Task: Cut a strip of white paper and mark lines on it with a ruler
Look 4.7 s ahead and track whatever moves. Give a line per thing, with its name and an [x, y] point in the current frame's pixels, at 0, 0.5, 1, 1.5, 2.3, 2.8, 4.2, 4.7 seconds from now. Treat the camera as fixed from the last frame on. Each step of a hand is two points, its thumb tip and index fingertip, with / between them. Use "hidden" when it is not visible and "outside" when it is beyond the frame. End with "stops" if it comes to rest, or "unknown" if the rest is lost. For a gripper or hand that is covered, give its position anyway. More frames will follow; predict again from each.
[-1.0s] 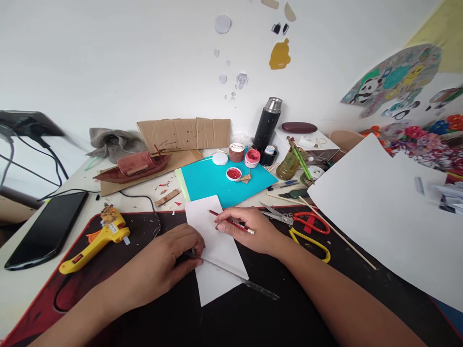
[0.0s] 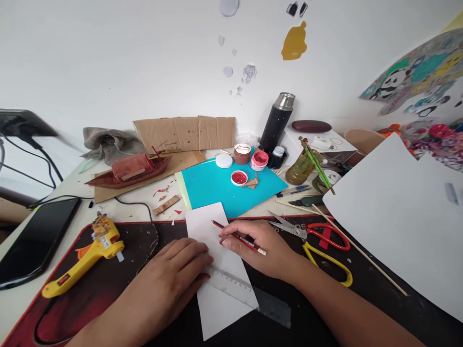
clear plastic ruler: [240, 292] [239, 284] [238, 279] stops
red pencil: [239, 238] [238, 237] [246, 230] [263, 213] [263, 213] [264, 212] [257, 214] [257, 214]
right hand: [222, 241]/[218, 242] [222, 242]/[218, 241] [228, 227]/[225, 233] [252, 195]/[246, 217] [249, 196]/[245, 217] [249, 196]/[246, 217] [239, 202]/[240, 221] [238, 201]/[239, 220]

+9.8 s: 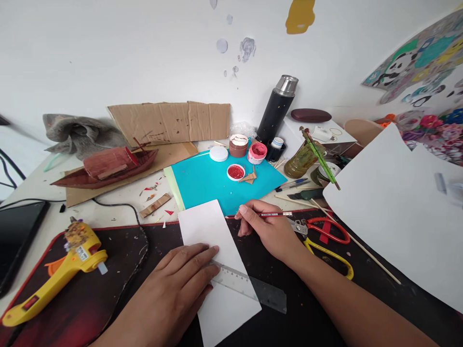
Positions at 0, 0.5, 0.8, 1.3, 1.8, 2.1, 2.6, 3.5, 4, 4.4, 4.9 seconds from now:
clear plastic ruler: [239, 283] [240, 283] [240, 283] [240, 284] [240, 284] [240, 283] [239, 283] [238, 282] [237, 283] [242, 294] [243, 295]
left hand: [205, 280]/[221, 270] [206, 280]/[221, 269] [206, 281]/[220, 270] [207, 279]/[221, 269] [206, 280]/[221, 270] [206, 280]/[221, 270] [206, 281]/[221, 270] [205, 279]/[221, 269] [205, 280]/[219, 270] [205, 296]/[225, 289] [206, 299]/[225, 292]

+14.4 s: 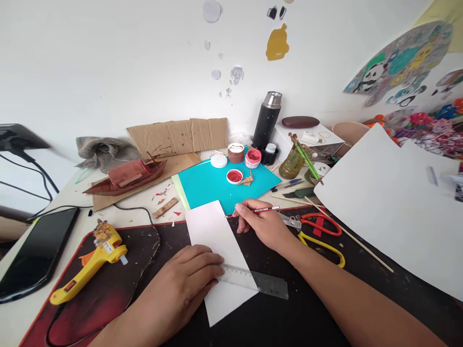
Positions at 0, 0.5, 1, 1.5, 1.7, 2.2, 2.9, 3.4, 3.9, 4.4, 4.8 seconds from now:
clear plastic ruler: [243, 279] [243, 278] [243, 279] [244, 282] [247, 285] [245, 284] [223, 275] [211, 255] [211, 264] [213, 261] [209, 257]
red pencil: [253, 211] [253, 210] [253, 211] [254, 211] [254, 210] [254, 211] [243, 233] stops
left hand: [214, 276]/[226, 273] [214, 276]/[226, 274] [214, 276]/[226, 274] [214, 279]/[228, 280] [216, 284]/[231, 285] [213, 280]/[228, 279] [190, 262]/[206, 259] [177, 256]/[197, 242] [179, 268]/[201, 252] [182, 270]/[204, 250] [191, 271]/[198, 243]
right hand: [233, 203]/[237, 220] [233, 204]/[236, 220] [233, 203]/[235, 219] [233, 203]/[236, 219] [234, 202]/[237, 219] [234, 203]/[236, 218] [221, 233]/[217, 236] stops

